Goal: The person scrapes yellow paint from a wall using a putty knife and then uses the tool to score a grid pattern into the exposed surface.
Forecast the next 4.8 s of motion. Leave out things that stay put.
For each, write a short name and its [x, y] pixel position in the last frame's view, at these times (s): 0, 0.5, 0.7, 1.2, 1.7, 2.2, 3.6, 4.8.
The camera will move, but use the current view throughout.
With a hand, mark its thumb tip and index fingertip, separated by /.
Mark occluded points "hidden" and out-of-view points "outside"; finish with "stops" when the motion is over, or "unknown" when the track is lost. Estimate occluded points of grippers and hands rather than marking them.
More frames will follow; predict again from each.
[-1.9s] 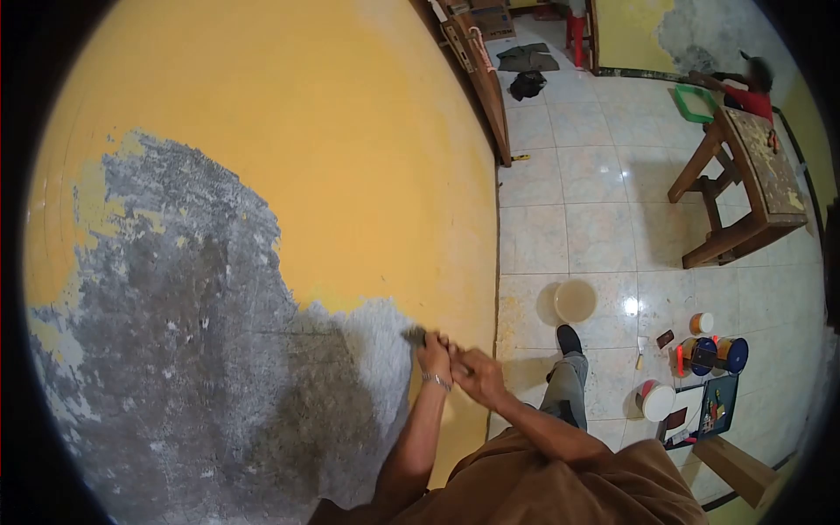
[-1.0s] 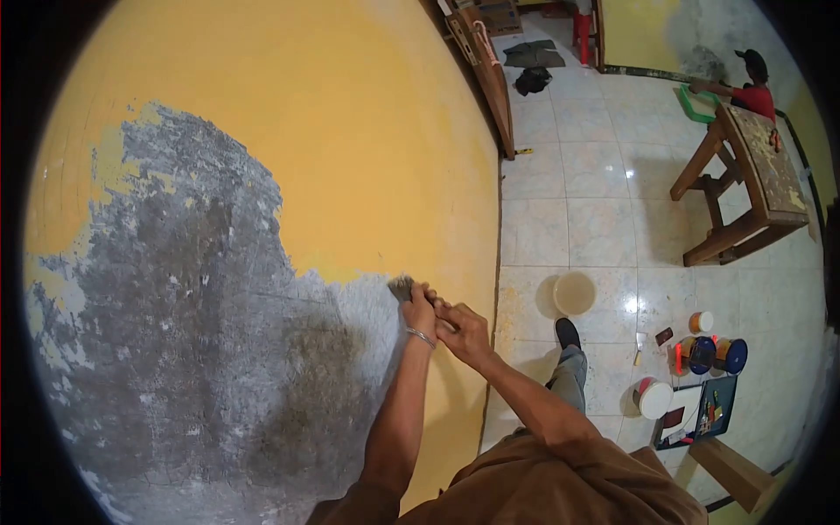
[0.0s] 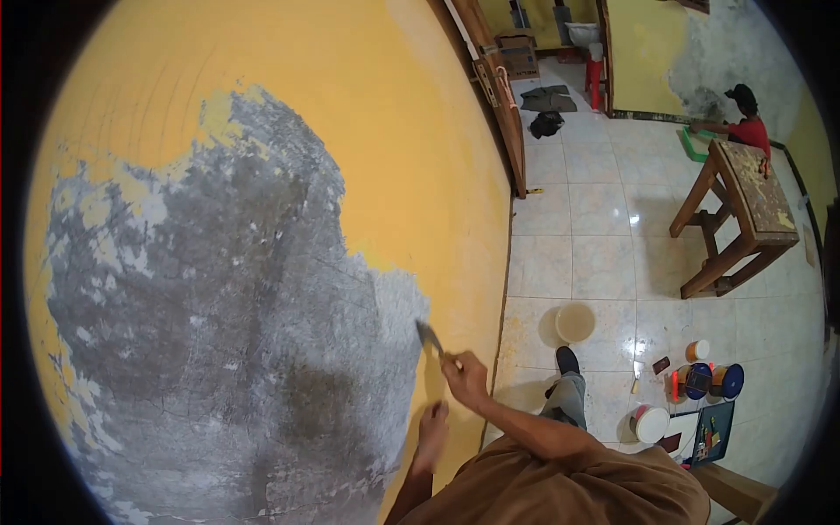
metal putty knife with wooden handle: [437, 345] [431, 281] [445, 299] [531, 331] [659, 410] [587, 347] [417, 296] [397, 292]
left hand: [443, 406]/[441, 403] [432, 482]/[431, 481] [425, 478]/[424, 476] [448, 503]/[446, 499] [499, 492]/[504, 493] [513, 457]/[512, 456] [396, 328]/[419, 314] [404, 287]/[411, 300]
right hand: [445, 352]/[447, 347] [435, 291]/[445, 291] [447, 311]/[454, 310] [523, 341]/[543, 336] [666, 409]/[665, 416] [607, 372]/[606, 349] [442, 316]/[431, 305] [421, 328]/[416, 311]

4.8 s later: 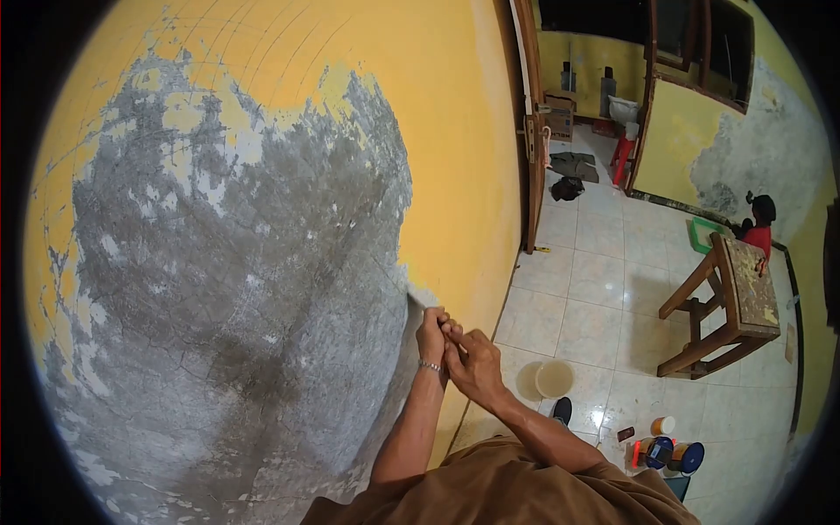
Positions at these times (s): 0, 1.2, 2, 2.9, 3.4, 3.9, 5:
left hand: [437, 307]/[440, 320] [431, 291]/[431, 305] [444, 298]/[441, 316] [433, 283]/[432, 297] [430, 281]/[430, 297] [443, 293]/[452, 312] [440, 310]/[448, 314]
right hand: [452, 346]/[451, 331] [444, 331]/[445, 323] [459, 340]/[463, 332] [451, 324]/[452, 318] [451, 324]/[454, 319] [469, 348]/[469, 333] [465, 338]/[472, 335]

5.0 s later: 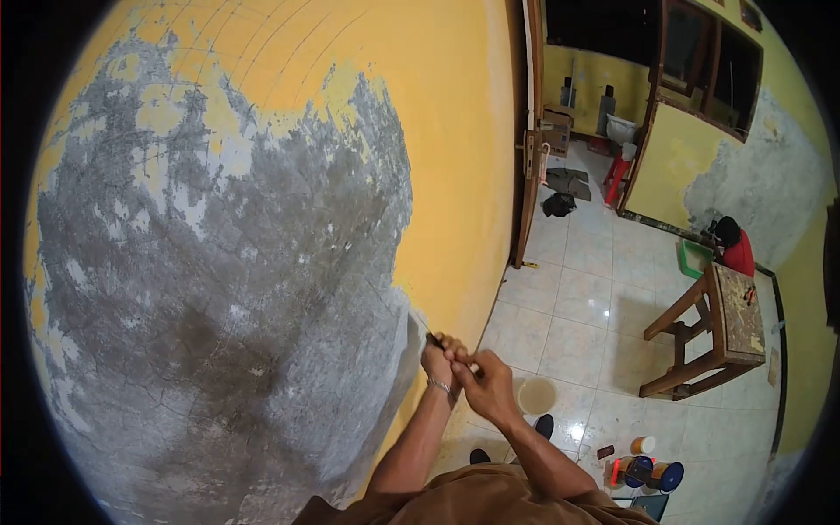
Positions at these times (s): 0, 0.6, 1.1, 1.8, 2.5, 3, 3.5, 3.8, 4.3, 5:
metal putty knife with wooden handle: [438, 344] [432, 329] [427, 326] [430, 319] [432, 320] [417, 308] [416, 315] stops
left hand: [432, 332]/[440, 337] [433, 326]/[434, 326] [429, 326]/[428, 326] [432, 312]/[435, 315] [421, 307]/[436, 314] [420, 303]/[416, 302] [423, 311]/[420, 308] stops
right hand: [458, 367]/[465, 362] [453, 352]/[459, 351] [447, 349]/[452, 349] [454, 341]/[459, 338] [458, 349]/[462, 344] [433, 338]/[436, 334] [444, 342]/[449, 339] [439, 343]/[445, 342] [452, 343]/[458, 340] [446, 345]/[452, 343]

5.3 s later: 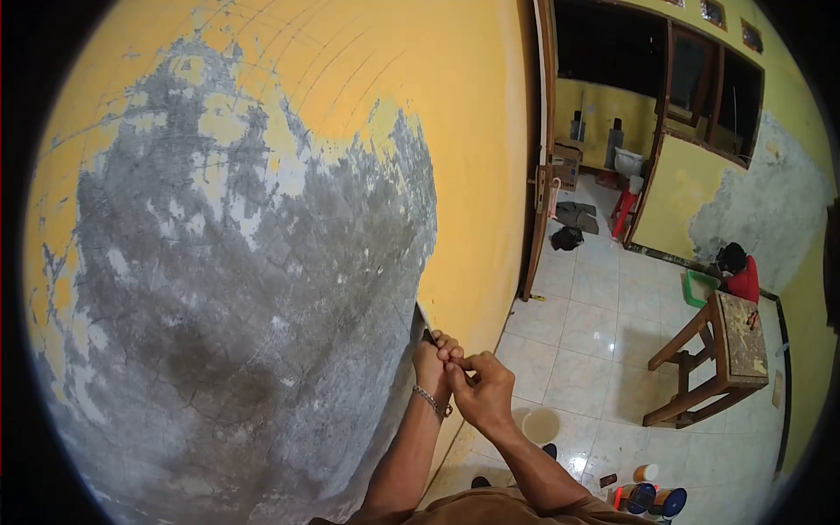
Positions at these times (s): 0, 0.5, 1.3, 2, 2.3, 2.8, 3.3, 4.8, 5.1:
metal putty knife with wooden handle: [432, 337] [431, 336] [452, 308] [448, 366] [444, 372] [447, 339] [450, 343] [447, 306] [445, 294]
left hand: [439, 336]/[437, 331] [443, 335]/[437, 333] [453, 305]/[454, 303] [412, 443]/[424, 442] [412, 447]/[421, 444] [417, 447]/[425, 445] [407, 368]/[427, 365] [457, 301]/[457, 300] [451, 293]/[452, 294]
right hand: [456, 359]/[464, 360] [456, 367]/[464, 367] [468, 328]/[477, 328] [459, 385]/[460, 379] [453, 394]/[454, 387] [453, 358]/[459, 348] [464, 374]/[469, 347] [470, 347]/[474, 331] [466, 335]/[470, 318]

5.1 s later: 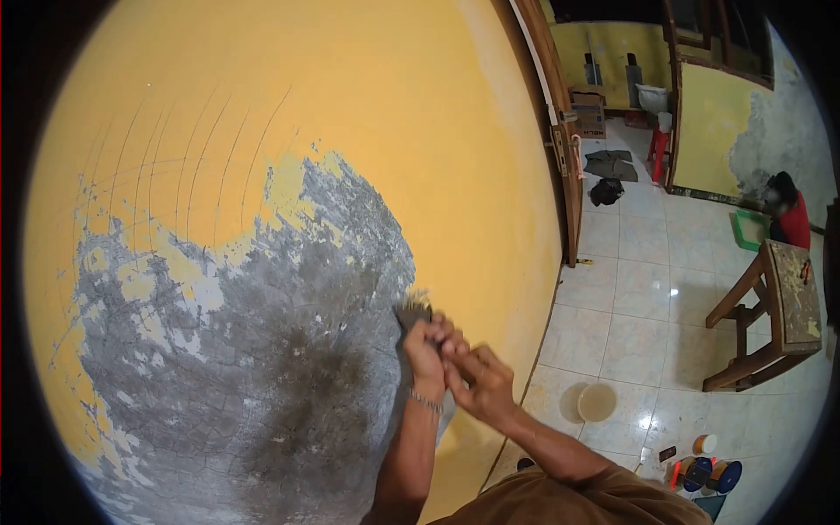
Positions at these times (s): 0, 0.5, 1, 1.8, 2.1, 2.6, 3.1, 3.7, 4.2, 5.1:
metal putty knife with wooden handle: [427, 328] [431, 345] [427, 307] [435, 326] [438, 303] [433, 369] [425, 344] [428, 334] [427, 330] [422, 314]
left hand: [434, 325]/[437, 324] [442, 339]/[444, 338] [435, 307]/[439, 305] [442, 318]/[444, 323] [445, 294]/[447, 302] [439, 356]/[444, 362] [432, 338]/[436, 338] [433, 328]/[436, 334] [432, 319]/[437, 323] [431, 303]/[433, 314]
right hand: [455, 368]/[453, 352] [466, 380]/[466, 363] [458, 347]/[456, 331] [470, 358]/[469, 343] [470, 338]/[470, 319] [465, 399]/[464, 385] [456, 380]/[458, 367] [457, 368]/[455, 355] [460, 363]/[460, 347] [454, 352]/[454, 337]

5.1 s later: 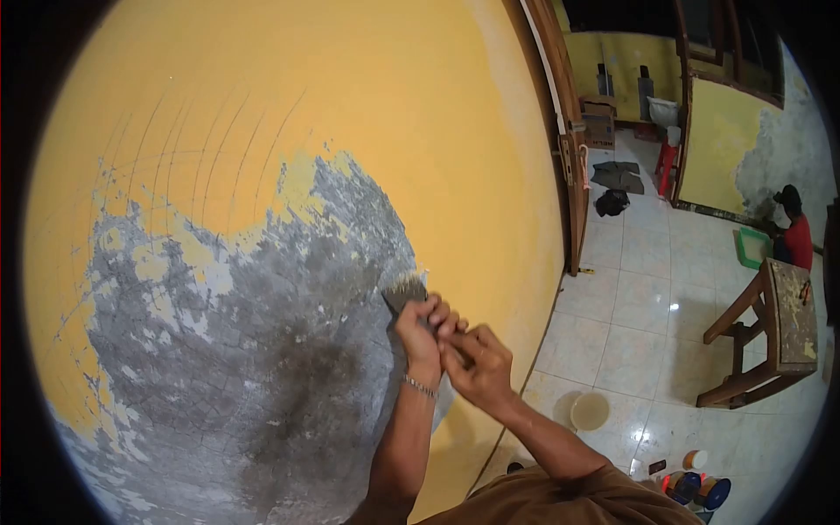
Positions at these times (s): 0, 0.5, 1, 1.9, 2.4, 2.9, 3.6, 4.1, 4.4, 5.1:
metal putty knife with wooden handle: [420, 311] [427, 349] [433, 342] [439, 334] [438, 361] [428, 372] [433, 354] [432, 376] [430, 365] [435, 359]
left hand: [429, 301]/[430, 311] [439, 343]/[441, 347] [440, 334]/[441, 342] [443, 329]/[448, 336] [443, 352]/[451, 353] [438, 369]/[446, 360] [439, 344]/[441, 350] [444, 374]/[444, 373] [441, 356]/[441, 358] [445, 357]/[447, 356]
right hand: [449, 349]/[449, 334] [459, 386]/[461, 375] [462, 369]/[464, 360] [468, 364]/[470, 355] [468, 391]/[468, 377] [457, 409]/[452, 394] [463, 383]/[461, 374] [466, 408]/[463, 398] [460, 396]/[457, 384] [464, 396]/[461, 386]

